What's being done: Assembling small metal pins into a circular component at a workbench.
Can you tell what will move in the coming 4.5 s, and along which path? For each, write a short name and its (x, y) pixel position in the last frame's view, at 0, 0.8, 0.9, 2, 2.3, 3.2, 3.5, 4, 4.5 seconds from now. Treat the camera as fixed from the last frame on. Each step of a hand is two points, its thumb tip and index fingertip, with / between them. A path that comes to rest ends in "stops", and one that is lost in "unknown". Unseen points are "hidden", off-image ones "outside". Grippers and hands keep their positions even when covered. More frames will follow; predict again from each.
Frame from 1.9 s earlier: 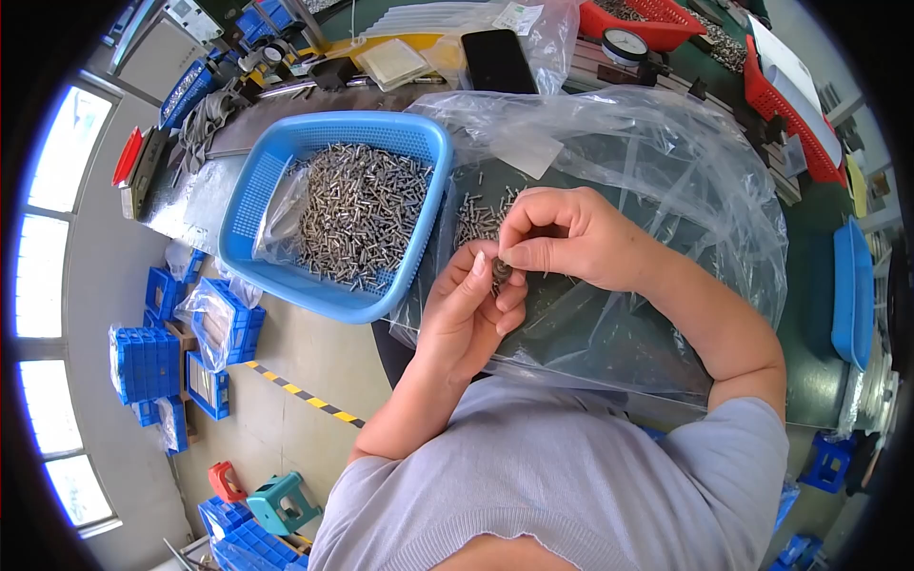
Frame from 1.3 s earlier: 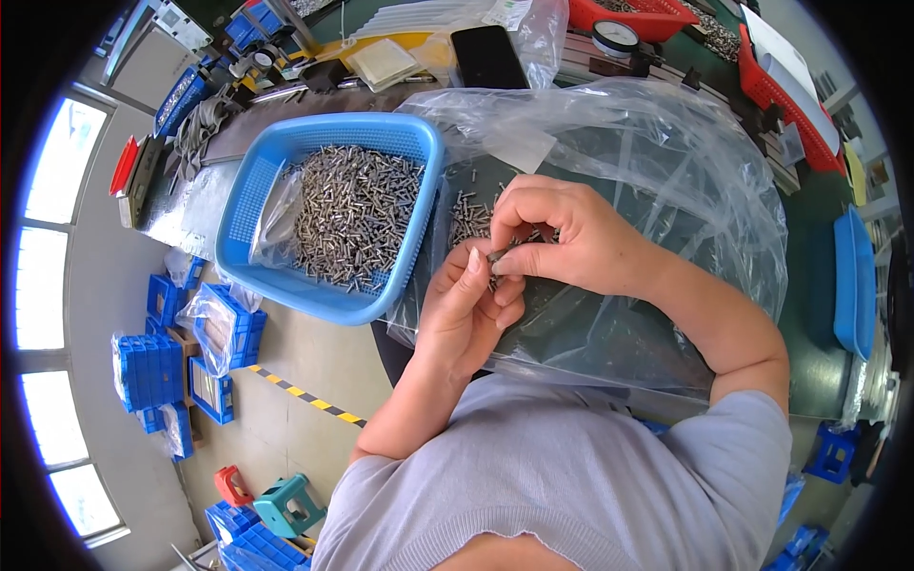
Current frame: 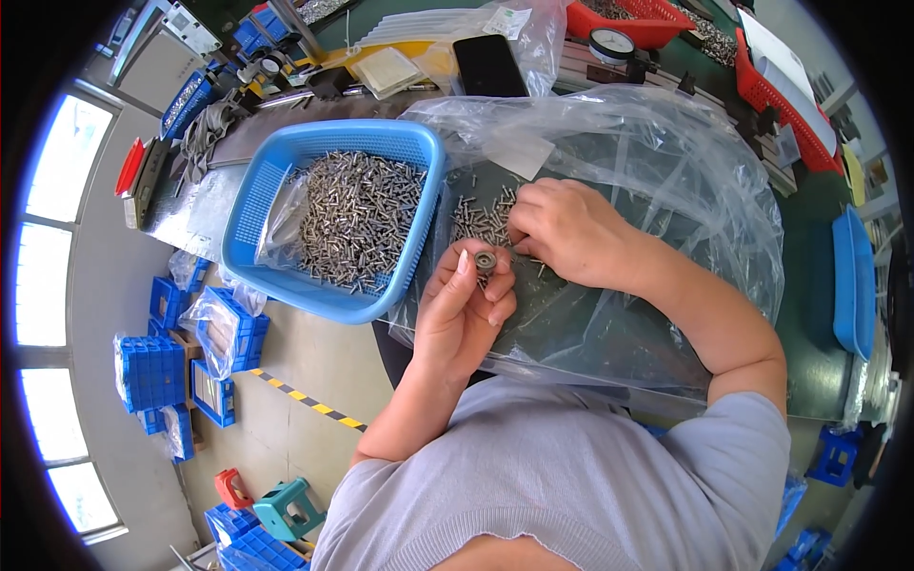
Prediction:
small round metal component: (484, 263) (498, 269) (498, 270) (485, 263) (487, 264) (501, 273) (493, 271) (492, 263) (493, 263)
left hand: (459, 256)/(484, 248) (478, 257)/(495, 252) (479, 257)/(495, 252) (454, 250)/(492, 243) (456, 253)/(488, 250) (479, 257)/(497, 257) (473, 251)/(505, 254) (466, 255)/(496, 242) (469, 254)/(495, 244)
right hand: (529, 246)/(530, 235) (510, 261)/(517, 254) (510, 261)/(516, 254) (548, 265)/(544, 249) (538, 248)/(536, 236) (512, 270)/(517, 259) (508, 274)/(507, 254) (545, 247)/(543, 237) (531, 238)/(536, 230)

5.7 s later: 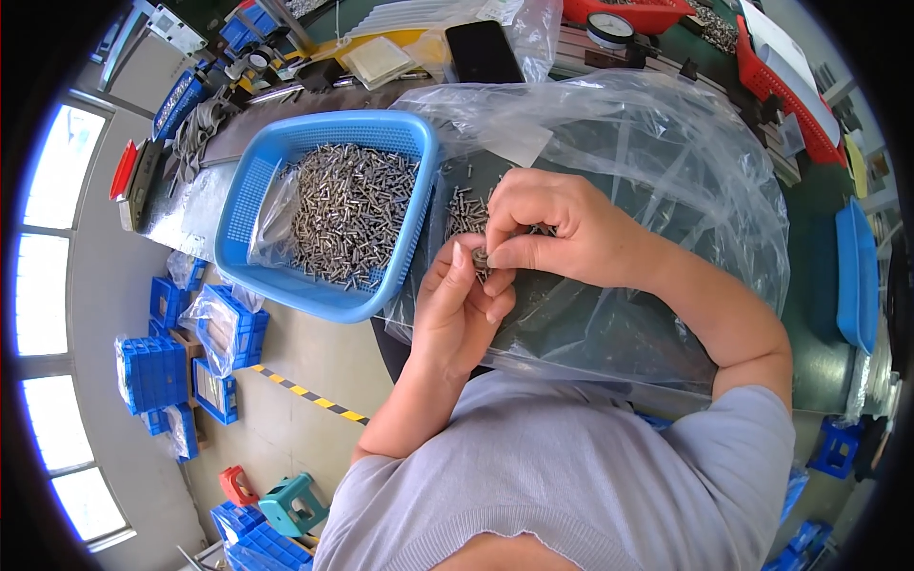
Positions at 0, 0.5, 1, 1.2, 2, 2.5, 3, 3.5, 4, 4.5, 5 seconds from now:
small round metal component: (480, 260) (461, 257) (483, 260) (490, 259) (487, 267) (460, 255) (448, 255) (484, 258) (478, 263) (488, 260) (471, 252)
small metal pin: hidden hidden (499, 224) (489, 246) hidden hidden hidden hidden hidden hidden hidden
left hand: (456, 246)/(489, 243) (427, 251)/(464, 238) (456, 250)/(485, 244) (461, 248)/(486, 242) (459, 249)/(493, 248) (434, 259)/(462, 242) (426, 262)/(451, 242) (458, 258)/(479, 248) (459, 257)/(478, 242) (466, 254)/(490, 241) (440, 248)/(471, 234)
right hand: (504, 255)/(508, 241) (516, 247)/(513, 237) (514, 223)/(514, 217) (505, 239)/(504, 234) (502, 265)/(487, 246) (505, 233)/(494, 220) (506, 246)/(508, 232) (509, 230)/(514, 219) (495, 256)/(497, 244) (502, 265)/(492, 247) (512, 233)/(508, 223)

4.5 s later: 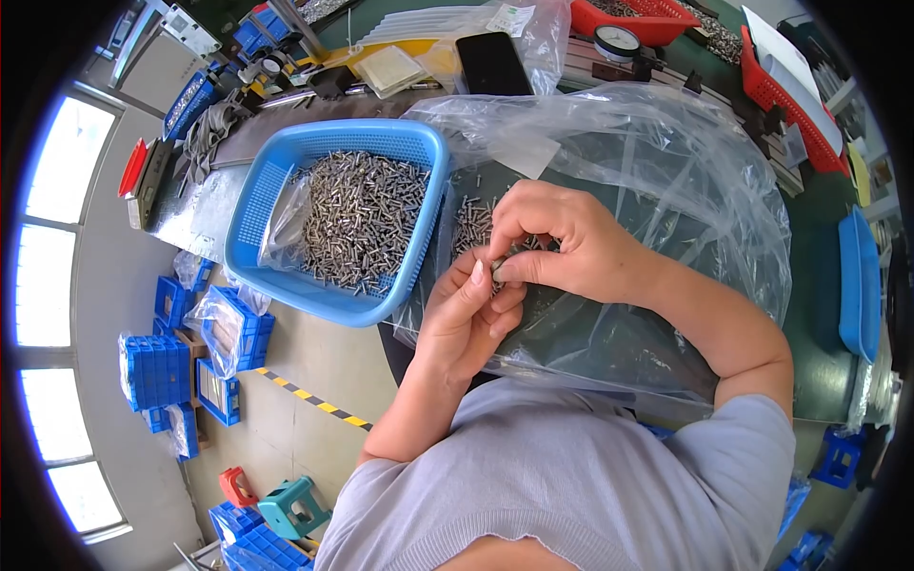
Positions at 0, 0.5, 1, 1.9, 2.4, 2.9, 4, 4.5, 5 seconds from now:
large clear plastic bag: (628, 191) (628, 191) (628, 191) (628, 191) (628, 191) (628, 191) (639, 213) (633, 191) (633, 191)
left hand: (476, 262)/(499, 250) (450, 256)/(481, 243) (455, 257)/(486, 247) (478, 257)/(498, 252) (478, 258)/(498, 255) (479, 255)/(503, 258) (486, 255)/(505, 241) (490, 257)/(513, 246) (484, 281)/(508, 265)
right hand: (511, 273)/(501, 256) (521, 243)/(517, 233) (519, 242)/(520, 231) (508, 260)/(507, 259) (505, 260)/(501, 261) (505, 272)/(500, 259) (685, 144)/(673, 151) (606, 267)/(601, 252) (571, 270)/(567, 250)

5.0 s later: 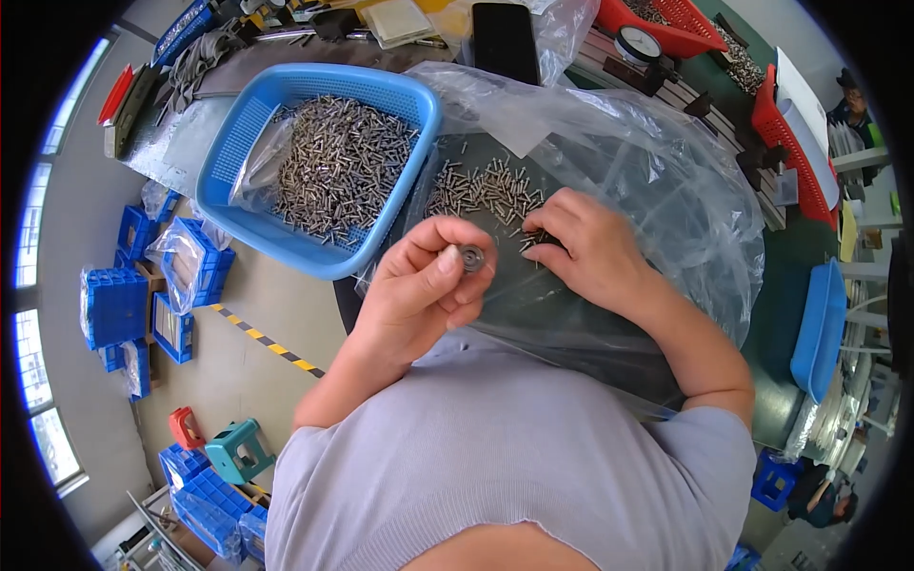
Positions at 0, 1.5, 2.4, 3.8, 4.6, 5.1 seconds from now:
small round metal component: (471, 258) (519, 266) (511, 261) (516, 262) (516, 261) (510, 255)
left hand: (455, 254)/(480, 241) (507, 250)/(521, 260) (494, 244)/(518, 254) (501, 237)/(522, 252) (499, 241)/(524, 251) (491, 243)/(514, 244)
right hand: (539, 251)/(539, 232) (533, 278)/(532, 265) (533, 270)/(535, 253) (530, 249)/(538, 246) (528, 268)/(535, 250) (546, 245)/(543, 233)

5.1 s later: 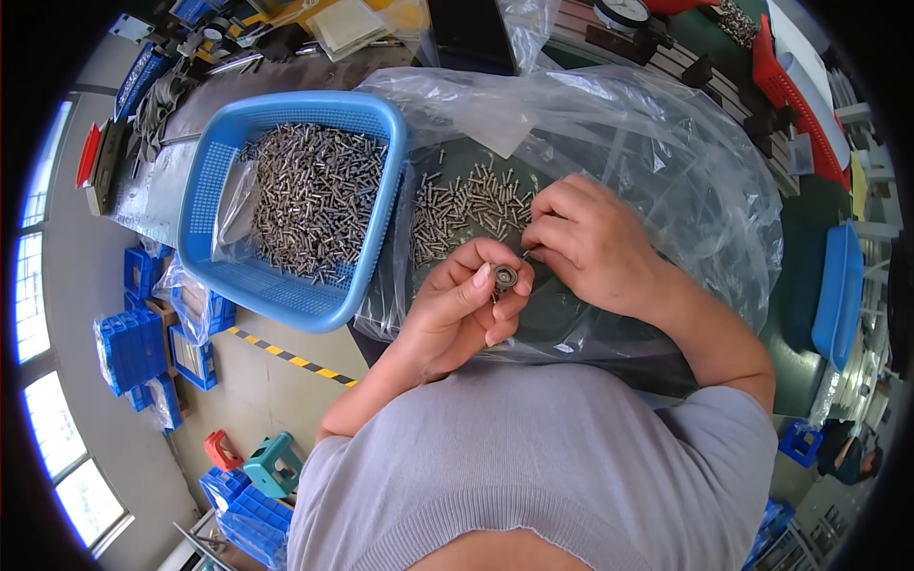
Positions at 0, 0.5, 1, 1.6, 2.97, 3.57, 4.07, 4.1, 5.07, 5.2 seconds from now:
right hand: (547, 251)/(541, 240) (541, 254)/(542, 244) (537, 263)/(541, 257) (522, 289)/(525, 264) (531, 273)/(540, 266) (525, 295)/(527, 267) (538, 239)/(529, 224) (536, 241)/(526, 225) (530, 265)/(542, 262) (528, 275)/(539, 268)

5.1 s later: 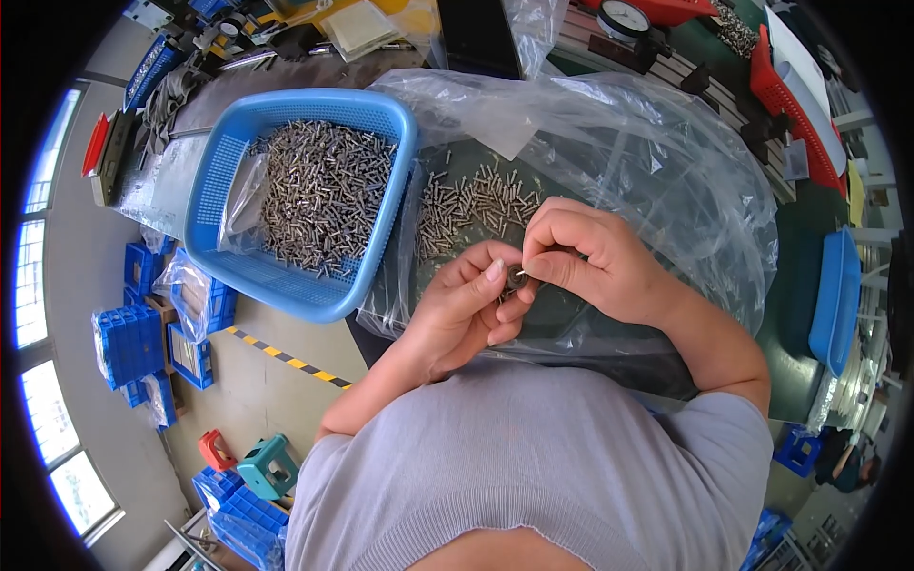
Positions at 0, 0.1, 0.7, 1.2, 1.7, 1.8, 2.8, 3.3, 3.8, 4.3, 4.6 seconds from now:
small round metal component: (516, 277) (515, 279) (515, 270) (516, 273) (513, 274) (513, 274) (515, 270) (514, 271) (520, 275) (533, 266) hidden
left hand: (496, 259)/(522, 263) (498, 260)/(522, 265) (499, 259)/(524, 265) (499, 263)/(521, 263) (496, 264)/(520, 263) (495, 264)/(519, 263) (497, 263)/(519, 256) (500, 262)/(518, 257) (507, 266)/(519, 267) (516, 259)/(531, 263) (532, 262)/(541, 272)
right hand: (533, 260)/(544, 258) (530, 271)/(541, 264) (527, 274)/(531, 252) (550, 231)/(546, 214) (538, 245)/(537, 227) (542, 241)/(541, 224) (543, 232)/(537, 222) (537, 267)/(542, 255) (536, 280)/(540, 263) (548, 268)/(541, 257) (552, 272)/(549, 254)

